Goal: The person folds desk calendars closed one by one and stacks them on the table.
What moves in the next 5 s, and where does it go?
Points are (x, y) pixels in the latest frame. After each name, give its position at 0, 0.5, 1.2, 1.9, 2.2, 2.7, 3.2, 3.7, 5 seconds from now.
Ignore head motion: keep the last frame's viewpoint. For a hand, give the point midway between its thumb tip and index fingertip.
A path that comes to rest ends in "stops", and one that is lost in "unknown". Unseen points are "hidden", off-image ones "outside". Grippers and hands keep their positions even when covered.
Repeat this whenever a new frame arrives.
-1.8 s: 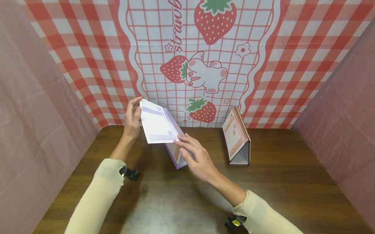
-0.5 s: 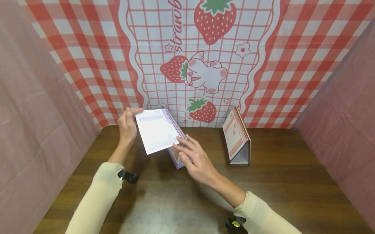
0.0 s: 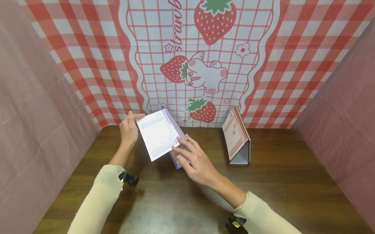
purple spiral desk calendar: (166, 138) (167, 138) (173, 138) (175, 138) (175, 139) stops
left hand: (141, 113) (150, 117) (160, 121) (162, 121) (162, 120) (165, 116) (167, 113) (171, 115) (171, 115)
right hand: (179, 152) (179, 155) (179, 159) (179, 156) (182, 151) (192, 143) (196, 145) (195, 149) (195, 149)

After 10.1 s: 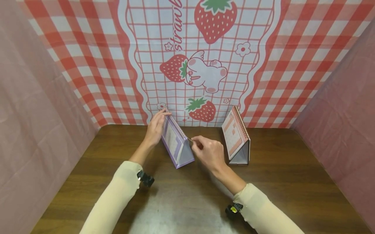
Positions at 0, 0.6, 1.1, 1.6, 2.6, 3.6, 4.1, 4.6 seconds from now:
purple spiral desk calendar: (177, 140) (177, 140) (178, 139) (179, 138) (180, 134) (178, 131) (175, 133) (174, 133)
left hand: (171, 115) (171, 114) (171, 115) (171, 115) (171, 115) (164, 103) (160, 96) (155, 95)
right hand: (197, 141) (195, 142) (198, 141) (200, 140) (198, 135) (190, 137) (186, 139) (184, 142)

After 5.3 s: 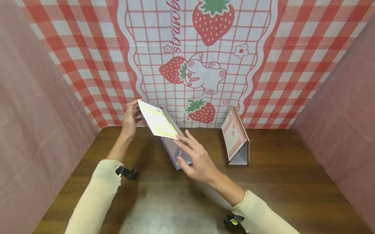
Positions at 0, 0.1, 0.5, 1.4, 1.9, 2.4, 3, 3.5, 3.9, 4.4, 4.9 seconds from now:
purple spiral desk calendar: (170, 135) (169, 136) (167, 137) (169, 140) (174, 140) (176, 141) stops
left hand: (140, 102) (139, 103) (136, 109) (148, 123) (155, 126) (156, 124) (160, 118) (166, 116) (170, 118) stops
right hand: (180, 149) (179, 150) (177, 154) (179, 161) (179, 163) (189, 157) (193, 157) (193, 157) (194, 156) stops

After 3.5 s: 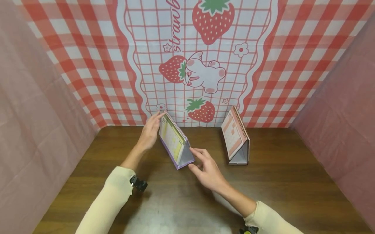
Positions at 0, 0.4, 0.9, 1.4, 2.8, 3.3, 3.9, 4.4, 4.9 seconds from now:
purple spiral desk calendar: (176, 141) (177, 141) (177, 141) (177, 141) (180, 137) (180, 136) (180, 132) (178, 131) (175, 131)
left hand: (166, 115) (170, 117) (171, 118) (171, 118) (169, 117) (169, 117) (169, 117) (168, 116) (159, 102)
right hand: (193, 156) (194, 155) (194, 155) (195, 153) (197, 143) (198, 140) (195, 139) (191, 139) (188, 139)

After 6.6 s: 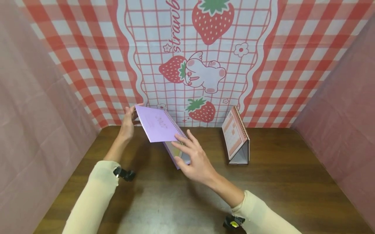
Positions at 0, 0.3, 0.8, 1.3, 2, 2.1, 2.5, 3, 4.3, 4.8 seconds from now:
purple spiral desk calendar: (167, 135) (166, 136) (165, 137) (167, 138) (170, 138) (171, 138) (172, 139) (174, 139) (175, 138) (178, 138)
left hand: (139, 105) (140, 109) (138, 117) (146, 120) (156, 122) (157, 123) (156, 123) (157, 121) (162, 119) (160, 123)
right hand: (177, 150) (177, 153) (177, 158) (178, 160) (180, 163) (180, 164) (180, 165) (181, 153) (190, 146) (198, 140)

